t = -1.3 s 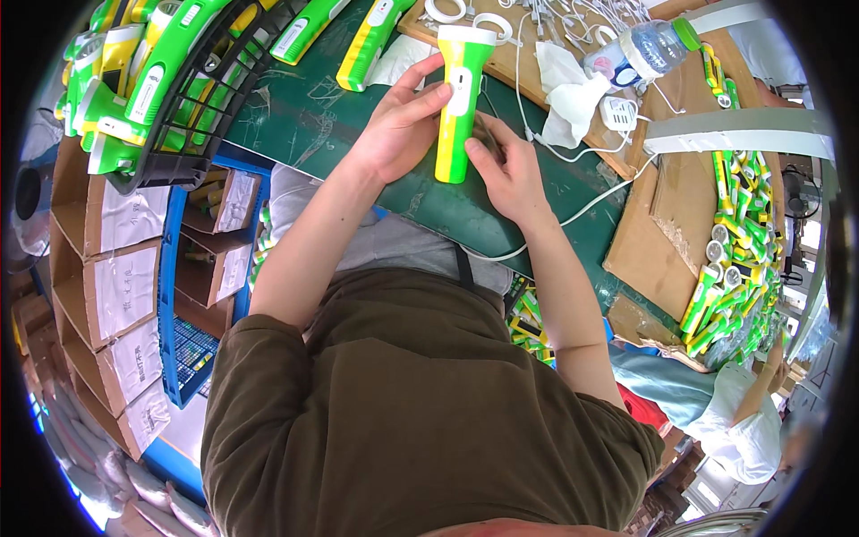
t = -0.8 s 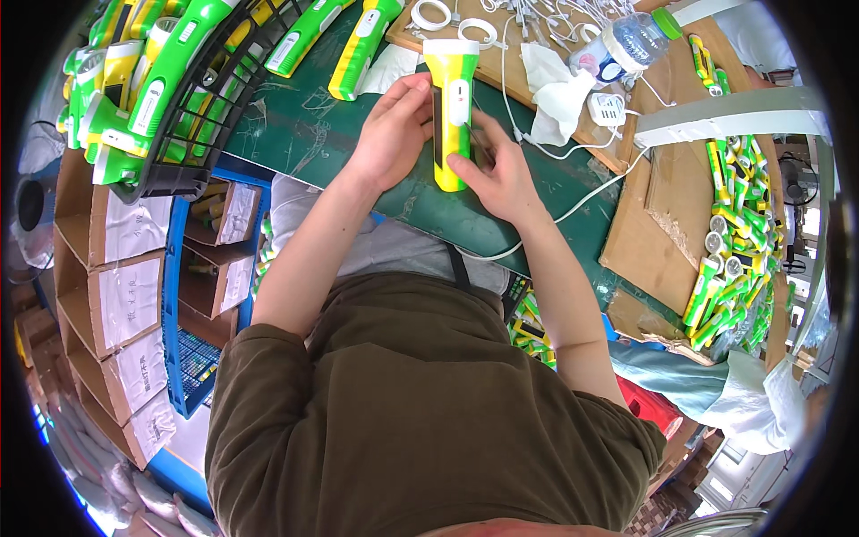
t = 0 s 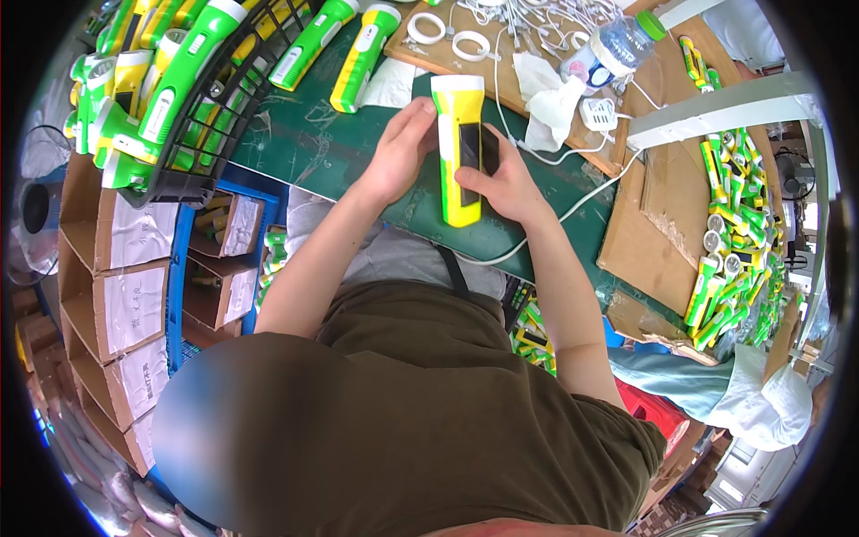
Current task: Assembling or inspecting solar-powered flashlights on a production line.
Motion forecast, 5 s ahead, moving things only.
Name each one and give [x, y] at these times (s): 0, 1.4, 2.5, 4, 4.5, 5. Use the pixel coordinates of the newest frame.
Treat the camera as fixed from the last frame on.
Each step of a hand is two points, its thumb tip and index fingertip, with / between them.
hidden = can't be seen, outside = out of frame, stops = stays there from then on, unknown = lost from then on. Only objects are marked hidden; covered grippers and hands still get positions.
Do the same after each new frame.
green and yellow solar flashlight: [459, 148] outside stops
green and yellow solar flashlight: [362, 56] [418, 132] [422, 124] [434, 135] [443, 140] [446, 144]
small black rectangular panel: hidden hidden [427, 208] [478, 124] [493, 134] [460, 174]
small white switch cap: hidden hidden [430, 105] [444, 122] [457, 130] [407, 322]
left hand: [428, 103]/[449, 109] [411, 97]/[438, 128] [415, 93]/[421, 97] [427, 100]/[442, 104] [444, 106]/[454, 119] [439, 103]/[451, 133]
right hand: [452, 174]/[459, 135] [527, 111]/[518, 94] [434, 203]/[441, 189] [473, 131]/[483, 131] [488, 137]/[501, 139] [464, 180]/[468, 169]

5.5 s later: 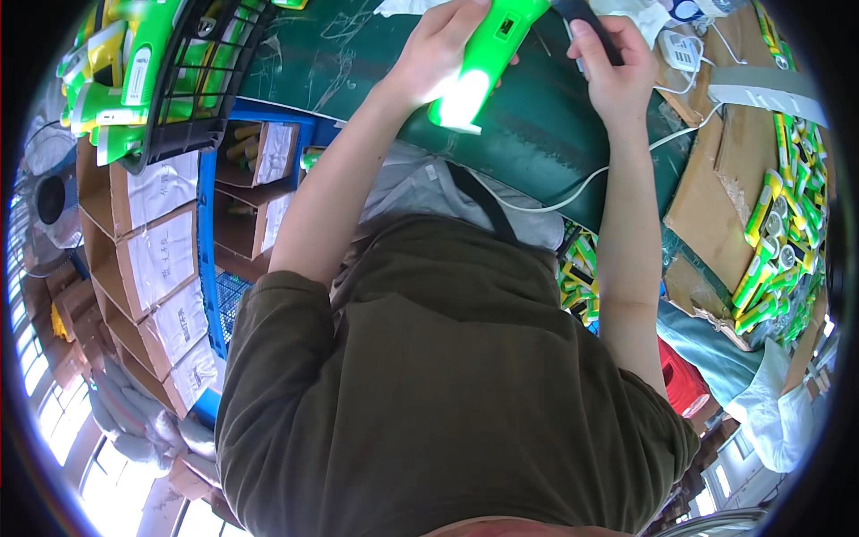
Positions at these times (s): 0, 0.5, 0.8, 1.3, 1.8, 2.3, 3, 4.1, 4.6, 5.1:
green and yellow solar flashlight: [489, 54] [392, 67] [337, 119] [381, 153] [389, 155] [392, 167] [382, 113] [465, 56] [480, 49] [450, 29]
small black rectangular panel: [591, 27] [442, 235] [446, 209] [454, 158] [428, 143] [490, 119] [455, 160] [571, 33] [569, 44] [612, 32]
small white switch cap: hidden hidden hidden [402, 161] [393, 140] [396, 148] [377, 98] hidden hidden hidden
white charging cable: [559, 5] [559, 5] [559, 5] [559, 5] [559, 5] [559, 5] [559, 5] [556, 7] [556, 16] [585, 15]
left hand: outside/[509, 34] [345, 11]/[417, 25] [286, 83]/[359, 88] [335, 111]/[390, 109] [363, 116]/[396, 123] [390, 143]/[413, 130] [325, 88]/[396, 74] outside/[493, 27] outside/[481, 11] outside
right hand: [575, 29]/[578, 28] [445, 229]/[448, 197] [434, 191]/[430, 180] [409, 158]/[394, 158] [408, 136]/[411, 122] [430, 139]/[452, 123] [398, 204]/[424, 127] [519, 27]/[509, 20] [517, 26]/[515, 32] [552, 13]/[549, 12]

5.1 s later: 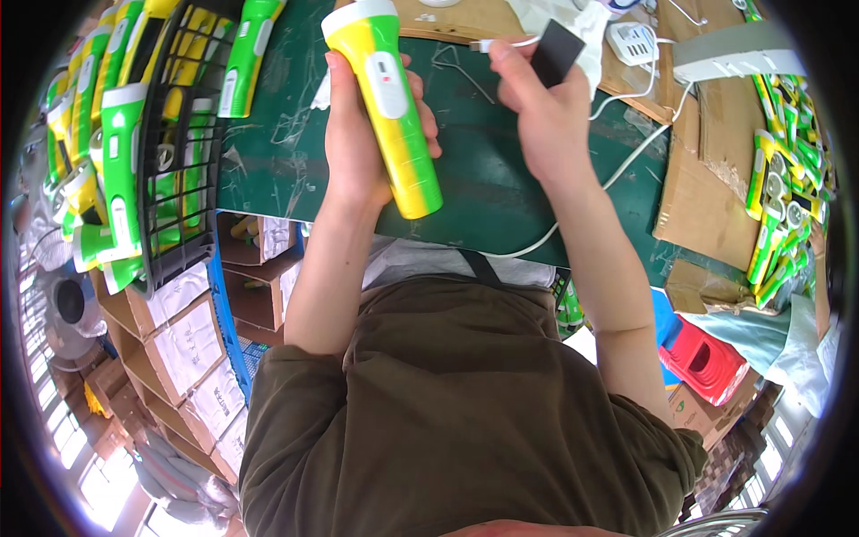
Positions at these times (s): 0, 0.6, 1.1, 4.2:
green and yellow solar flashlight: [385, 107] [362, 109] [678, 337] hidden
white charging cable: [523, 42] [571, 87] [600, 121] hidden
left hand: [319, 58]/[406, 58] [276, 82]/[388, 36] [479, 183]/[497, 167] outside
right hand: [484, 56]/[484, 53] [441, 150]/[472, 83] [669, 342]/[657, 333] outside

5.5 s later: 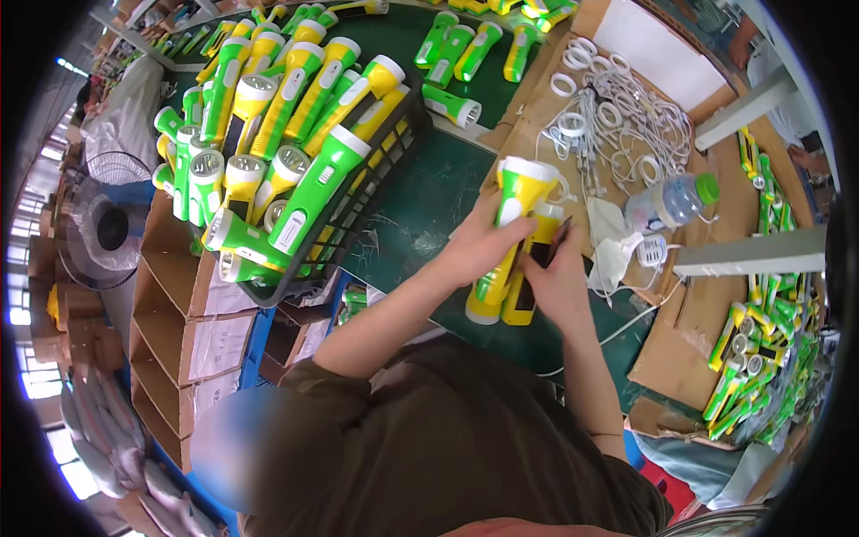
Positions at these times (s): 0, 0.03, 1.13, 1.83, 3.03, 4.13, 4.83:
green and yellow solar flashlight: [532, 264] [528, 274] [544, 295] stops
green and yellow solar flashlight: [489, 282] [485, 292] [428, 261] stops
green and yellow solar flashlight: [510, 226] [506, 236] [508, 284] stops
left hand: [534, 219]/[531, 194] [527, 225]/[525, 203] [419, 225]/[392, 189] [441, 296]/[406, 253] [308, 302]/[296, 297] [298, 307]/[289, 301] [308, 315]/[295, 305]
right hand: [525, 251]/[556, 225] [520, 258]/[553, 233] [555, 311]/[581, 307] [466, 389]/[465, 360] [443, 368]/[446, 363] [371, 449]/[373, 437] [357, 360]/[363, 351]

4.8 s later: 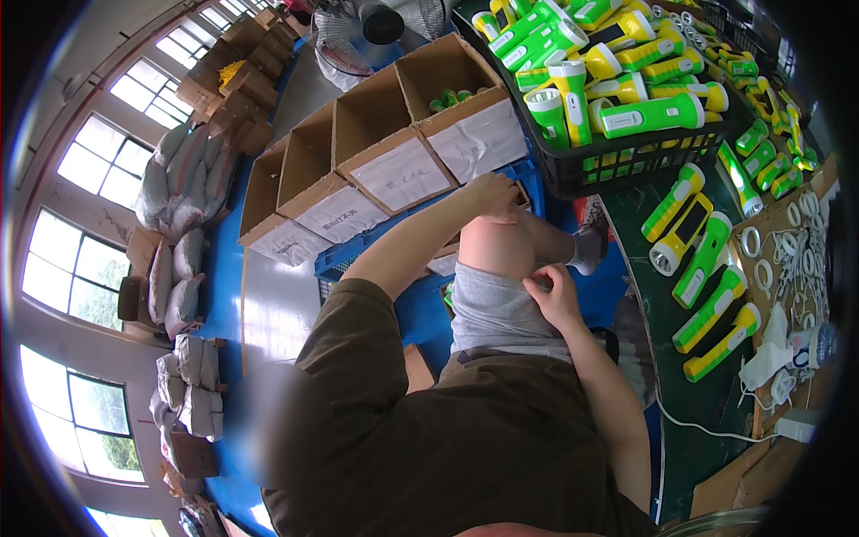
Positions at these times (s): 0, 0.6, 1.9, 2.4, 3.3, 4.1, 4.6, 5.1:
left hand: [514, 215]/[508, 199] [501, 210]/[498, 197] [497, 209]/[494, 198] [536, 218]/[523, 208] [555, 224]/[553, 222] [545, 259]/[535, 253] [580, 233]/[580, 217] [585, 294]/[582, 292]
right hand: [526, 282]/[537, 280] [541, 272]/[545, 271] [544, 270]/[548, 269] [566, 260]/[575, 262] [576, 229]/[565, 238] [577, 238]/[571, 247] [578, 231]/[575, 240] [574, 240]/[574, 248]

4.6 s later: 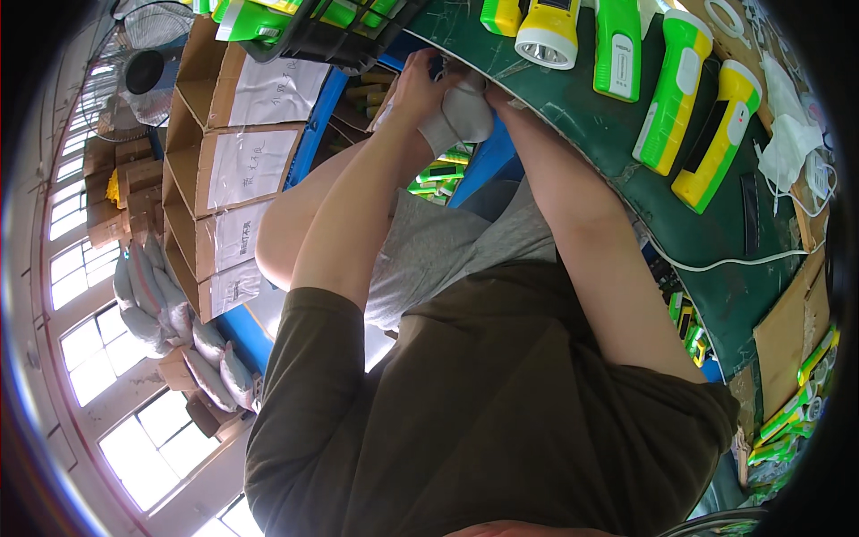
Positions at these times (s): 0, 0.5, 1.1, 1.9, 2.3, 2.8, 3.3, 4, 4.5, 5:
left hand: [453, 77]/[443, 60] [498, 142]/[496, 140] [461, 82]/[444, 62] [441, 93]/[438, 83] [422, 75]/[419, 71] [458, 127]/[451, 111] [462, 117]/[458, 105] [279, 200]/[281, 192] [357, 176]/[373, 164] [315, 136]/[339, 138]
right hand: [462, 71]/[469, 80] [466, 81]/[474, 88] [477, 82]/[488, 87] [483, 86]/[496, 88] [475, 104]/[485, 114] [503, 152]/[507, 155] [508, 171]/[511, 155] [442, 131]/[454, 113] [439, 161]/[439, 146] [416, 98]/[414, 119]

